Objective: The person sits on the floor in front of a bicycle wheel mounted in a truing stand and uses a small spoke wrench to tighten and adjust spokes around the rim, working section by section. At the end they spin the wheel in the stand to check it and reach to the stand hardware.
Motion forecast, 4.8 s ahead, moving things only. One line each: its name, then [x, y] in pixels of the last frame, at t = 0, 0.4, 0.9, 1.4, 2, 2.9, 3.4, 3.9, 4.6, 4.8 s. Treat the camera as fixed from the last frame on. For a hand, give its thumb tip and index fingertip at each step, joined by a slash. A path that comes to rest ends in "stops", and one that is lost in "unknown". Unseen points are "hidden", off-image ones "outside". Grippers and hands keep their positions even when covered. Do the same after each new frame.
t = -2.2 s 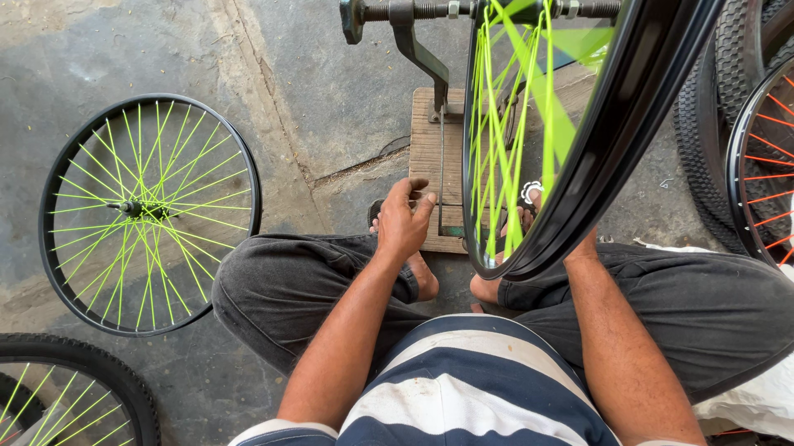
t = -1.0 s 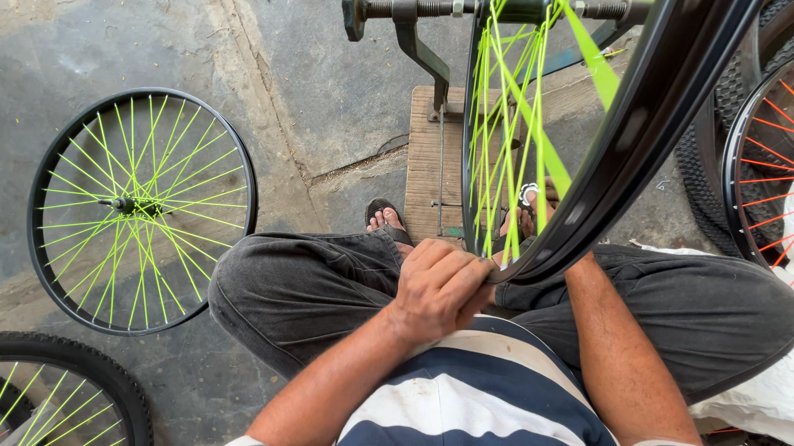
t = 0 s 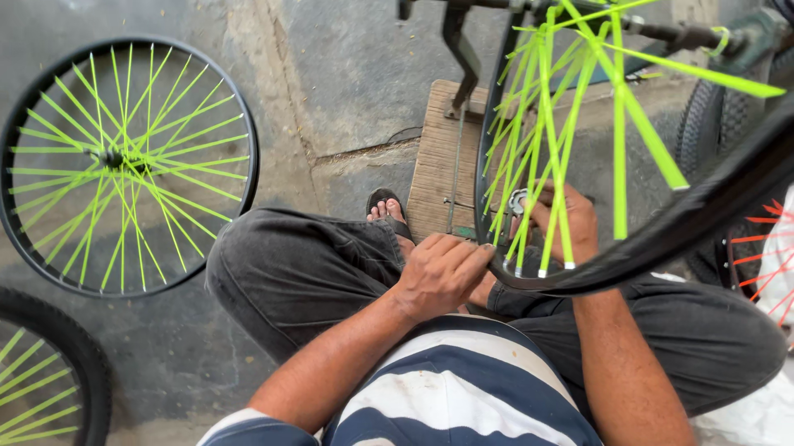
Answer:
black bicycle wheel with neon green spokes: [602, 111] [606, 95] [606, 121] [584, 127] stops
small round metal spoke wrench: [520, 202] [508, 192] [488, 198] [491, 183] [492, 193] [484, 202] stops
right hand: [526, 201]/[528, 187] [512, 194]/[516, 178] [486, 206]/[487, 184] [491, 197]/[485, 178] [491, 198]/[498, 184] [481, 214]/[478, 200] [479, 217]/[489, 200] [493, 210]/[485, 194] [472, 211]/[486, 200] [489, 214]/[491, 201]

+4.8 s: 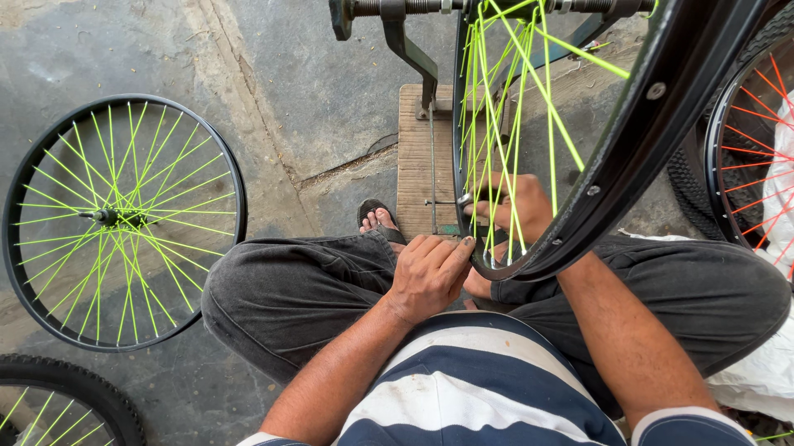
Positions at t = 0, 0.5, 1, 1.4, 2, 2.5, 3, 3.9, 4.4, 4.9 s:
small round metal spoke wrench: [466, 198] [485, 192] [475, 181] [474, 181] [471, 182] [473, 182] [472, 183] [508, 168] [517, 192] [521, 190]
left hand: [467, 262]/[472, 238] [470, 269]/[472, 243] [476, 276]/[478, 251] [477, 276]/[479, 251] [479, 277]/[481, 252] [477, 276]/[479, 252] [479, 275]/[481, 251] [535, 280]/[512, 247] [466, 264]/[467, 235] [467, 264]/[469, 238]
right hand: [473, 206]/[473, 193] [488, 189]/[482, 172] [472, 182]/[471, 166] [464, 193]/[479, 172] [457, 193]/[470, 173] [462, 189]/[471, 169] [451, 196]/[480, 181] [494, 174]/[505, 159] [515, 186]/[524, 174] [515, 188]/[524, 178]

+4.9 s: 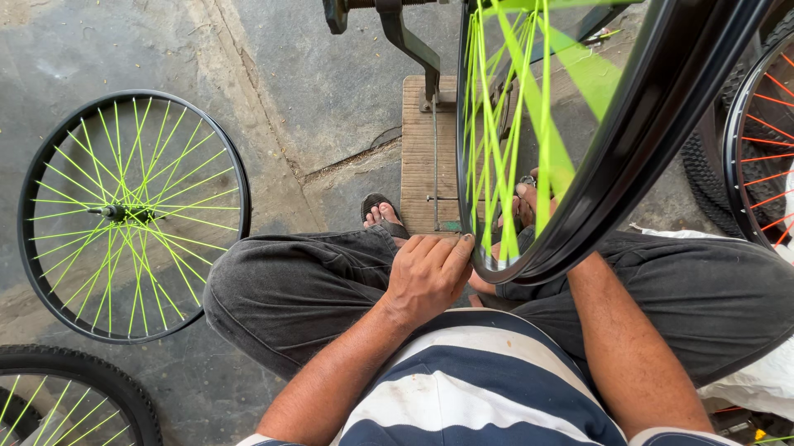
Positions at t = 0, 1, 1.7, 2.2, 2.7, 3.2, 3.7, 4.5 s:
black bicycle wheel with neon green spokes: [564, 105] [571, 98] [572, 98] [578, 96] [543, 73] [546, 70] [541, 74] [542, 76]
small round metal spoke wrench: [526, 185] [528, 183] [525, 184] [490, 187] [479, 192] [482, 189] [494, 190] [486, 193]
right hand: [520, 182]/[530, 172] [522, 186]/[528, 175] [525, 187]/[529, 178] [489, 187]/[487, 175] [465, 193]/[483, 187] [480, 197]/[480, 190] [497, 186]/[496, 172] [478, 199]/[483, 186]

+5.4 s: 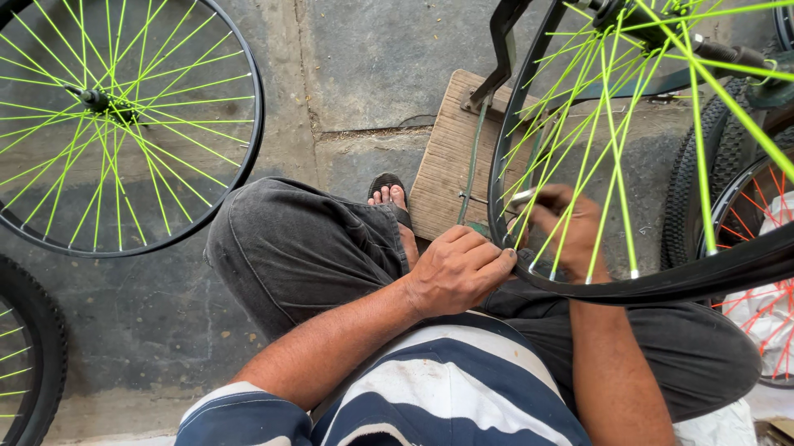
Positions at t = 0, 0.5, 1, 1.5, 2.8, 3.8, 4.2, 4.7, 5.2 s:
black bicycle wheel with neon green spokes: [633, 114] [638, 127] [602, 133] [608, 138] [602, 143] [605, 141] [605, 140] [608, 144] [634, 126]
small round metal spoke wrench: [521, 198] [507, 206] [512, 196] [504, 199] [547, 201] [539, 207] [532, 208] [535, 208] [513, 200]
left hand: [509, 280]/[510, 257] [505, 284]/[518, 258] [497, 282]/[508, 257] [499, 282]/[511, 259] [478, 258]/[491, 229] [483, 267]/[498, 242] [484, 268]/[498, 241] [495, 277]/[506, 256] [507, 288]/[515, 264]
right hand: [524, 210]/[527, 195] [507, 197]/[506, 189] [501, 201]/[509, 190] [481, 205]/[510, 211] [545, 195]/[553, 183] [531, 203]/[538, 189] [531, 205]/[538, 193] [533, 205]/[539, 192] [516, 201]/[513, 184]

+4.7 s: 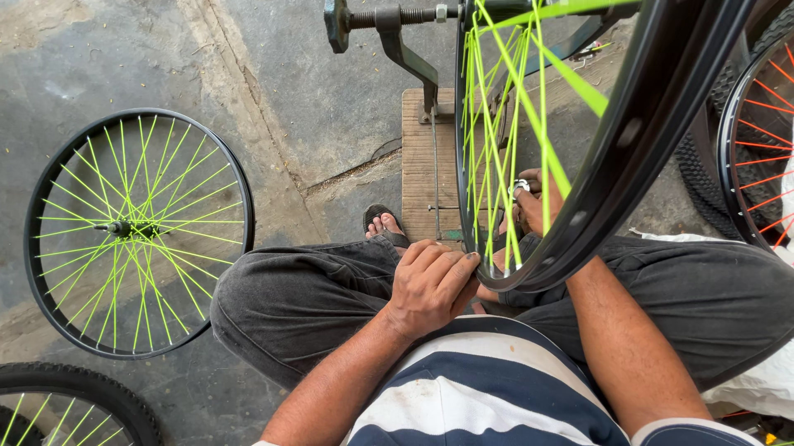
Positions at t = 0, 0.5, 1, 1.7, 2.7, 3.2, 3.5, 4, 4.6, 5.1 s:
black bicycle wheel with neon green spokes: [556, 109] [529, 97] [511, 95] [523, 95] [518, 93] outside outside outside stops
small round metal spoke wrench: [520, 190] [491, 191] [488, 194] [479, 193] [482, 189] [474, 183] hidden hidden hidden hidden
left hand: [477, 276]/[476, 254] [489, 284]/[484, 259] [493, 277]/[489, 256] [487, 269]/[482, 250] [491, 276]/[488, 258] [507, 277]/[487, 233] [547, 212]/[525, 187] [444, 230]/[436, 215] [441, 188]/[430, 180] [446, 193]/[435, 192]
right hand: [517, 188]/[519, 173] [492, 192]/[486, 176] [485, 200]/[480, 182] [475, 204]/[489, 195] [482, 205]/[482, 182] [469, 176]/[466, 162] [507, 146]/[495, 158] [522, 170]/[536, 168] [471, 174]/[470, 175] [503, 198]/[497, 196]

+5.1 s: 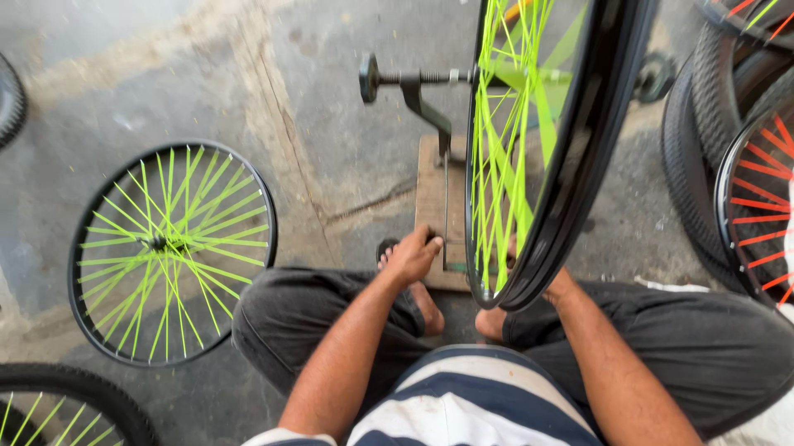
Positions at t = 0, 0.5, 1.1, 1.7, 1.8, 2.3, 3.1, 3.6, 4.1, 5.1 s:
black bicycle wheel with neon green spokes: [546, 111] [546, 111] [546, 111] [548, 87] [542, 82] [512, 96] [476, 134] [476, 134] [476, 134] [535, 53]
left hand: [450, 233]/[440, 232] [445, 217]/[443, 211] [444, 201]/[436, 206] outside outside [399, 226]/[417, 232] [424, 231]/[425, 230] [424, 244]/[423, 240] [411, 229]/[421, 224] [548, 248]/[493, 174]
right hand: [501, 242]/[497, 240] [497, 241]/[491, 228] [493, 225]/[495, 217] [526, 78]/[529, 53] [526, 77]/[527, 55] [531, 80]/[532, 68] [462, 281]/[484, 217] [458, 267]/[483, 209] [459, 266]/[483, 207] [602, 28]/[645, 16]

